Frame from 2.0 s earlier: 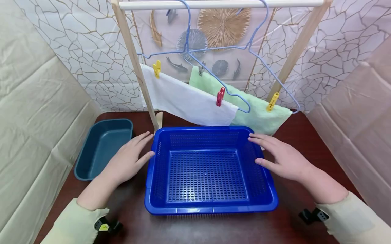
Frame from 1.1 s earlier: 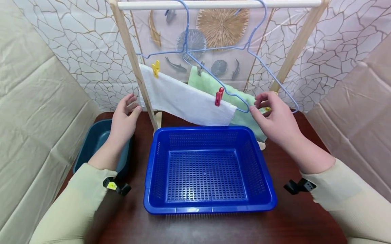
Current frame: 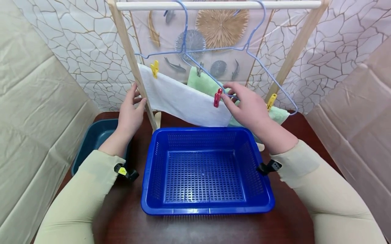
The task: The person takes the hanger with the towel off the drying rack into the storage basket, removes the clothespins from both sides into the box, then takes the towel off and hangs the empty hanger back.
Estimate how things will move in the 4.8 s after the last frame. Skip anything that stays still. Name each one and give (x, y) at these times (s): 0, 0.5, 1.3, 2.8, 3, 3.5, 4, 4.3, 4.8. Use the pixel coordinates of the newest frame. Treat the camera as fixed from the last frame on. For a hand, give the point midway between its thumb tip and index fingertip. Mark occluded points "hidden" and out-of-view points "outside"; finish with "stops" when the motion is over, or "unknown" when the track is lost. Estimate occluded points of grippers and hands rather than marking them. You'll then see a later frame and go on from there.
blue wire hanger: (185, 54) (185, 54) (194, 43) (222, 65) (222, 68) (222, 79) (222, 86) (217, 94) (213, 102)
white towel: (182, 100) (183, 100) (188, 96) (207, 116) (207, 119) (208, 125) (208, 133) (207, 140) (208, 146)
yellow clothespin: (155, 68) (155, 68) (160, 60) (177, 81) (176, 85) (175, 93) (173, 102) (172, 110) (169, 119)
red clothespin: (218, 98) (218, 98) (227, 91) (256, 113) (257, 117) (258, 125) (258, 132) (256, 136) (255, 140)
right hand: (225, 91) (225, 89) (235, 83) (267, 107) (269, 110) (270, 119) (269, 127) (268, 132) (266, 136)

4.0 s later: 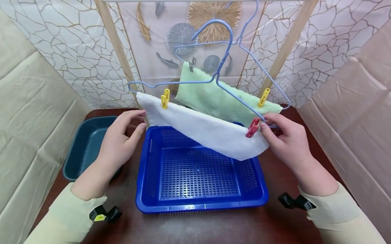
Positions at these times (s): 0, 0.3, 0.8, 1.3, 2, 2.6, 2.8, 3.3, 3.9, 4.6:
blue wire hanger: (216, 81) (211, 90) (207, 98) (202, 102) stops
white towel: (202, 130) (201, 137) (203, 143) (202, 146) (203, 147) stops
yellow clothespin: (165, 98) (164, 107) (162, 116) (159, 120) (159, 123) (159, 125) (159, 126) (155, 128) (154, 129) (152, 128)
red clothespin: (252, 127) (251, 132) (250, 136) stops
left hand: (150, 119) (154, 119) (161, 120) (164, 121) (164, 120) (163, 125) (163, 126) (160, 128) (158, 127) (152, 124)
right hand: (263, 122) (262, 127) (261, 132) stops

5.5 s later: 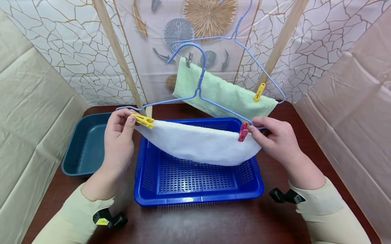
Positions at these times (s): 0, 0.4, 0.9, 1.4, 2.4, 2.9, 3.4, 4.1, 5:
yellow clothespin: (144, 121) (136, 121) (126, 125) (120, 125) (112, 128) (98, 130) (96, 131) (99, 130) hidden
left hand: (139, 115) (133, 115) (125, 120) (122, 124) (118, 126) (108, 127) (108, 129) (108, 131) (110, 127)

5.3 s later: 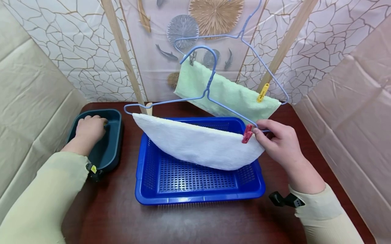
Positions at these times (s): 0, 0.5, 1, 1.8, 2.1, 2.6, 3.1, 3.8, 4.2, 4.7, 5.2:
left hand: (111, 124) (113, 124) (112, 125) (112, 123) (115, 126) (123, 134) (135, 138) (151, 142) (163, 140) (180, 137) (193, 134)

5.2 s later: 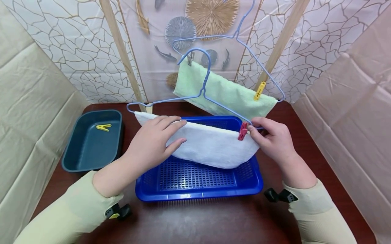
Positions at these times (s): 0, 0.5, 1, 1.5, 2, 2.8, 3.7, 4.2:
white towel: (197, 141) (201, 145) (205, 153) (207, 158) (175, 132) (178, 132) (184, 134) (186, 134)
left hand: (190, 132) (203, 130) (218, 131) (231, 130) (241, 129) (245, 130) (248, 133) (248, 136)

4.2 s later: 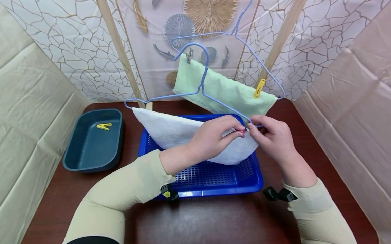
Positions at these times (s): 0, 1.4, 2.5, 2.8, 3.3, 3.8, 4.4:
white towel: (185, 132) (200, 142) (196, 139) stops
red clothespin: (241, 131) (197, 125) (137, 125) (123, 127) (111, 126) (107, 130) hidden
left hand: (247, 134) (201, 124) (145, 125) (133, 125) (122, 124) (116, 128) (110, 132)

